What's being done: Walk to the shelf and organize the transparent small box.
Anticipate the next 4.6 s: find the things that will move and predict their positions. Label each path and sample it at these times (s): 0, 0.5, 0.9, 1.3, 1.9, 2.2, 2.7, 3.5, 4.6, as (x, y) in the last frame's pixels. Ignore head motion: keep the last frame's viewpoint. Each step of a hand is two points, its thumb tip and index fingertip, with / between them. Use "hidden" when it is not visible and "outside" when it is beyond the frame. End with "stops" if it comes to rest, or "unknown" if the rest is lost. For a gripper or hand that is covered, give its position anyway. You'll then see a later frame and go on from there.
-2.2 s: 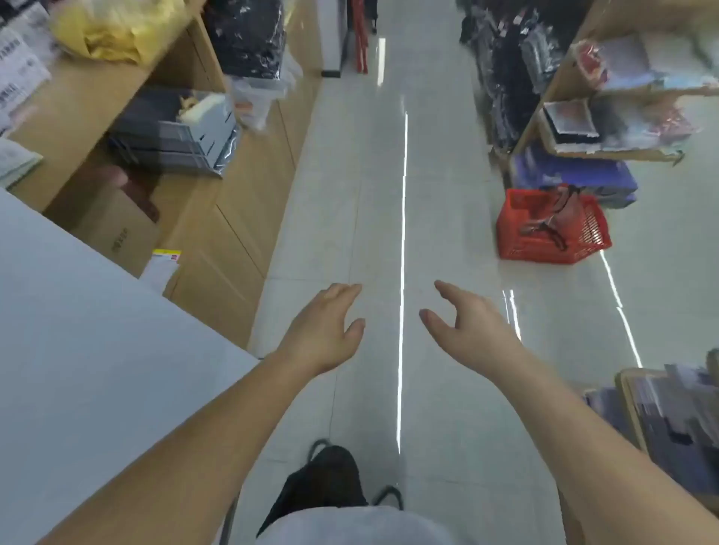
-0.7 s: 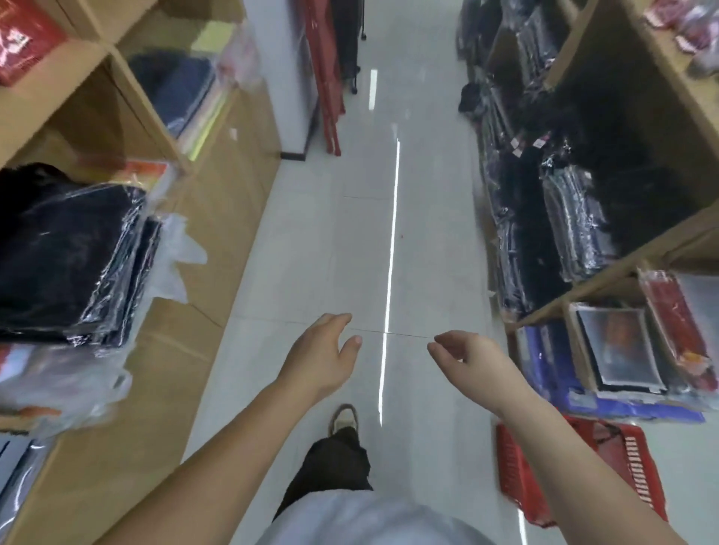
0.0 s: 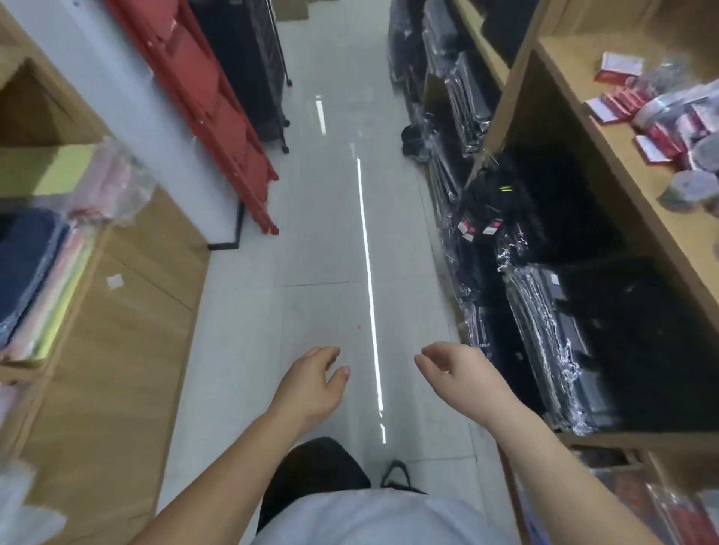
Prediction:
clear round jar of silver pins: hidden (667, 63) (667, 63) (667, 63) (667, 63) (673, 63) (623, 32) stops
clear round jar with green sticker: hidden (653, 77) (653, 77) (653, 77) (659, 76) (680, 46) (665, 40) (654, 32) (654, 32)
square red and white box: (619, 69) (619, 69) (619, 69) (619, 69) (626, 63) (618, 63) (618, 63) (690, 62) (693, 74)
left hand: (345, 366)/(336, 346) (399, 173)/(396, 169) (552, 88)/(554, 91) (626, 55)/(628, 60) (625, 51)/(628, 55) (657, 61)/(697, 46) (615, 32)/(631, 10) (679, 49)/(681, 58) outside
right hand: (418, 357)/(419, 358) (437, 162)/(440, 178) (586, 61)/(584, 77) (666, 29)/(657, 51) (650, 65)/(677, 53) (671, 27)/(703, 25) (684, 7)/(675, 35) (715, 39)/outside (709, 226)/outside

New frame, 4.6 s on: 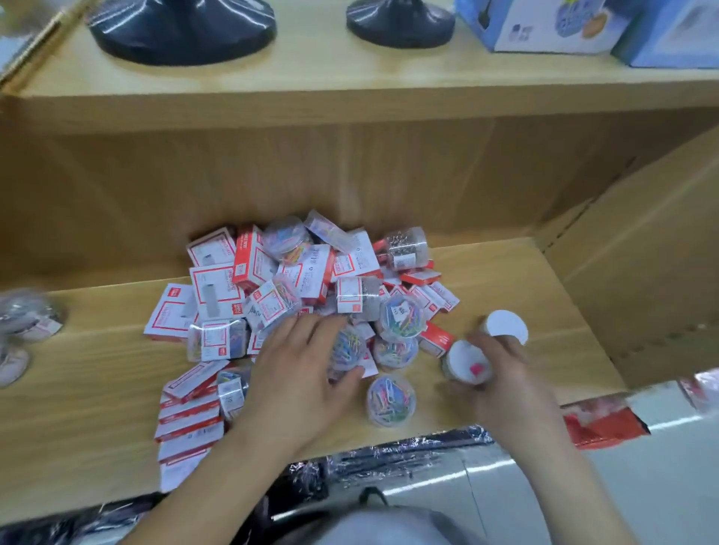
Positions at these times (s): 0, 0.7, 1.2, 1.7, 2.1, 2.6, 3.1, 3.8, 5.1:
round jar of colored clips with yellow sticker: (346, 348) (402, 386) (341, 346) outside outside outside stops
round jar of colored clips: (390, 400) (399, 409) (266, 420) (114, 432) outside outside outside stops
white-lidded jar with pink sticker: (467, 363) (514, 317) (447, 298) (38, 377) (14, 354) outside stops
white-lidded small jar: (504, 329) (500, 335) (412, 327) (199, 354) (50, 373) (25, 361) stops
round jar of colored clips with white label: (400, 316) (400, 316) hidden hidden hidden hidden hidden (401, 316) (61, 389)
round jar of silver clips: (234, 392) (234, 392) hidden hidden hidden hidden hidden hidden (9, 464)
left hand: (356, 368)/(338, 323) (421, 426)/(398, 358) (383, 391)/(326, 317) (39, 456)/outside outside outside (240, 388)/(243, 360) (290, 365)/(284, 325) (35, 481)/outside
right hand: (447, 392)/(462, 342) (492, 354)/(515, 300) (422, 344)/(445, 273) (44, 420)/outside (30, 395)/outside (20, 379)/(30, 352) (258, 365)/(270, 342) (367, 350)/(405, 301) (35, 436)/(24, 372)

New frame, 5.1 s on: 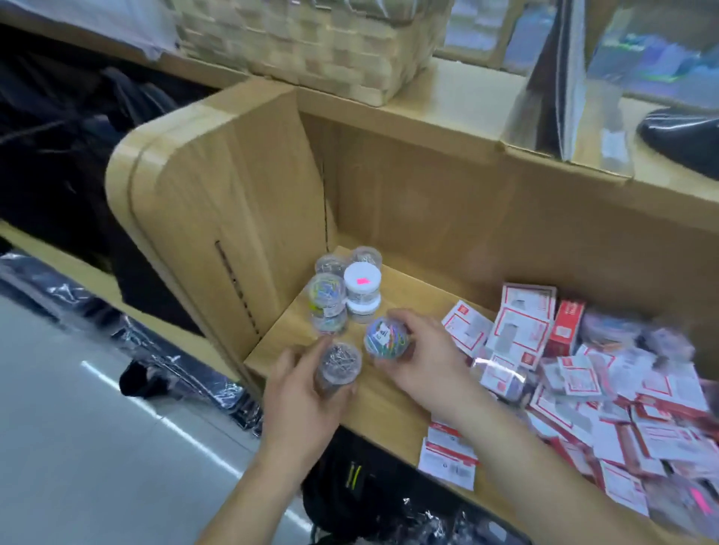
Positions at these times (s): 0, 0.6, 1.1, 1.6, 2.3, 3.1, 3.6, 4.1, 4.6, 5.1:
round jar of colored clips with white label: (386, 338) (366, 324) stops
round jar of silver clips: (338, 366) (331, 330) stops
round jar of colored clips: hidden hidden (512, 428) (517, 422) (368, 378) (358, 361) stops
bunch of red and white staple boxes: (449, 453) (449, 453) (465, 414) (474, 378) (453, 396) (473, 391) (486, 421) (468, 388) (509, 386) outside
small bunch of red and white staple boxes: hidden hidden (546, 462) (546, 462) (546, 462) (546, 462) (544, 462) (539, 456) (578, 448) outside
left hand: (354, 390)/(335, 337) (352, 369)/(340, 360) (469, 456)/(468, 379) (501, 465)/(528, 405) (381, 405)/(353, 383) (472, 414)/(470, 362) (496, 497)/(485, 409) (454, 418)/(464, 375) (498, 412)/(500, 365) outside
right hand: (375, 363)/(383, 315) (400, 361)/(404, 339) (526, 478)/(563, 422) (551, 462)/(571, 440) (429, 416)/(441, 379) (546, 447)/(549, 432) (515, 498)/(548, 447) (531, 465)/(549, 453) (558, 447)/(574, 425) outside

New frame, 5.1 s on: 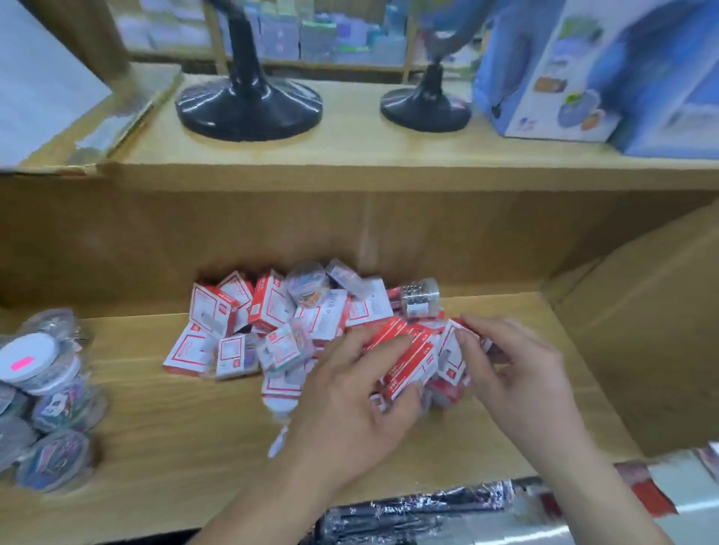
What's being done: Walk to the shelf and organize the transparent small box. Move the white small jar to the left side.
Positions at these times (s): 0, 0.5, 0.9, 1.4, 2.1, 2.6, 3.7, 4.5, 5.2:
bunch of red and white staple boxes: (404, 356) (513, 379) (510, 358) (520, 360) (534, 364) stops
small bunch of red and white staple boxes: (455, 351) (553, 367) (558, 363) (563, 358) stops
clear clip jar with pink sticker: (413, 393) (413, 393) (413, 393) (414, 394) (380, 361) (348, 358) outside outside outside
clear jar of metal tacks: (419, 299) (419, 299) (419, 299) (419, 299) (431, 284) (417, 284) (117, 384) (123, 370) (123, 370)
flat red and white staple box: (301, 452) (301, 452) (301, 452) (301, 452) (301, 452) hidden hidden (298, 450) (274, 438)
left hand: (412, 382)/(408, 336) (549, 404)/(533, 359) (525, 407)/(522, 372) (426, 422)/(408, 381) (403, 380)/(381, 337) (369, 376)/(336, 336) outside (323, 474)/(292, 398) (276, 443)/(265, 423)
right hand: (463, 339)/(457, 320) (561, 349)/(560, 343) (533, 368)/(528, 348) (484, 358)/(479, 338) (410, 282)/(443, 278) (398, 306)/(424, 267) (126, 408)/(98, 371) (333, 404)/(325, 388) (371, 449)/(360, 403)

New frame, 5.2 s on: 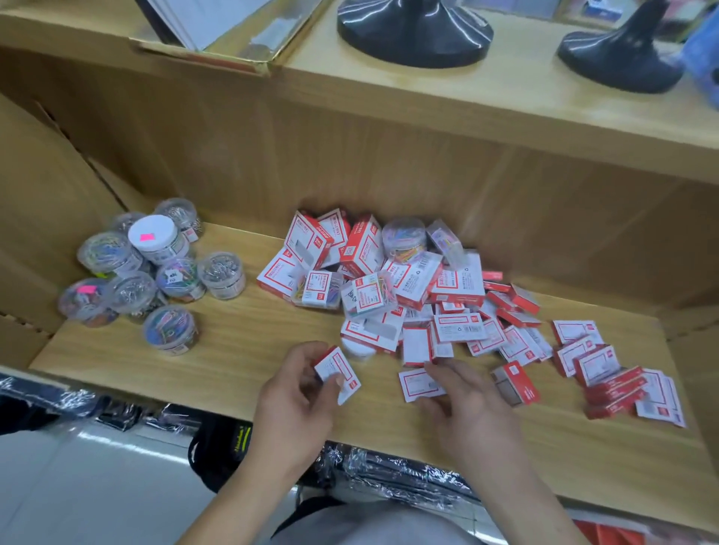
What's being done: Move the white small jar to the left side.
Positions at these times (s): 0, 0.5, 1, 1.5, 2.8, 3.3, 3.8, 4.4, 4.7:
white-lidded jar with pink sticker: (358, 347) (356, 350) (301, 331) (454, 335) (241, 354) (213, 320) stops
long red and white box: (374, 329) (371, 334) (369, 323) (559, 305) hidden hidden hidden hidden hidden
small transparent box with red label: (320, 289) (320, 289) (320, 289) (320, 289) (320, 289) (320, 289) (277, 292) (200, 245) (203, 242)
small transparent box with red label: (367, 294) (367, 294) (367, 294) hidden (319, 328) (325, 328) (326, 329) (248, 229) (246, 233)
left hand: (338, 379)/(334, 358) (373, 358)/(361, 301) (313, 345)/(296, 303) (480, 359)/(460, 306) (255, 370)/(230, 335) (293, 322)/(298, 273) (276, 318)/(259, 295) (202, 263)/(181, 253) (195, 272)/(190, 251)
right hand: (421, 415)/(423, 370) (388, 364)/(387, 321) (383, 344)/(381, 317) (592, 329)/(586, 313) (313, 337)/(313, 324) (335, 343)/(338, 320) (334, 369)/(337, 345) (229, 246)/(251, 227) (228, 241)/(250, 227)

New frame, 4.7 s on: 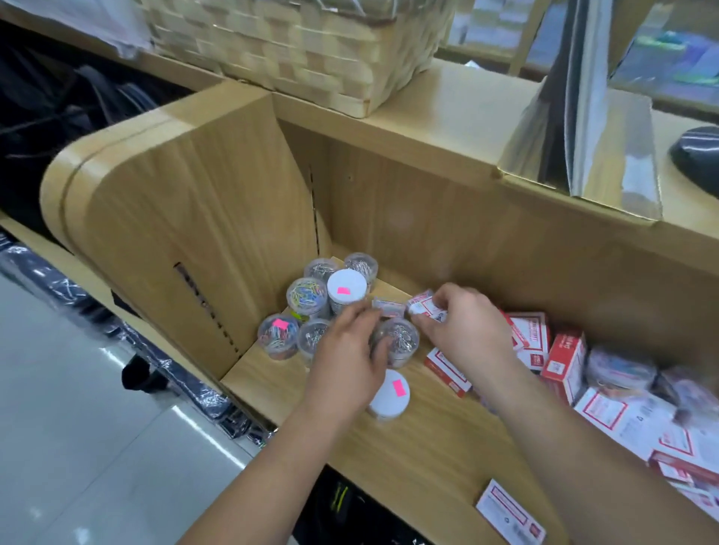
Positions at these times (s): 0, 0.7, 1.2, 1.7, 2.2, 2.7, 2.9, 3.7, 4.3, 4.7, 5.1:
round jar of colored clips: (620, 372) (620, 372) (624, 371) (618, 383) (382, 413) (289, 376) (286, 377) (301, 377) stops
small transparent box of clips: (691, 392) (691, 392) (693, 400) (703, 412) (459, 395) (375, 321) (371, 314) (380, 312) stops
red and white box: hidden (499, 341) (488, 345) (488, 345) (488, 345) (488, 345) (488, 345) (505, 353) (496, 337) (494, 334) (544, 344)
red and white box: (620, 420) (620, 420) (620, 420) (620, 420) (620, 420) (620, 420) (620, 420) (612, 410) (587, 378) (586, 377) (590, 385)
left hand: (383, 341)/(381, 318) (512, 371)/(502, 312) (615, 403)/(604, 357) (652, 419)/(632, 360) (405, 436)/(379, 401) (307, 395)/(288, 362) (292, 402)/(278, 367) (516, 388)/(517, 326) (529, 357)/(500, 325) (496, 338)/(489, 314) (555, 354)/(534, 330)
right hand: (414, 314)/(434, 304) (582, 396)/(581, 387) (685, 415)/(709, 408) (688, 424)/(707, 397) (450, 429)/(466, 392) (366, 349)/(379, 322) (379, 352)/(386, 318) (593, 431)/(618, 389) (563, 393)/(588, 345) (569, 394)/(585, 343) (613, 386)/(614, 366)

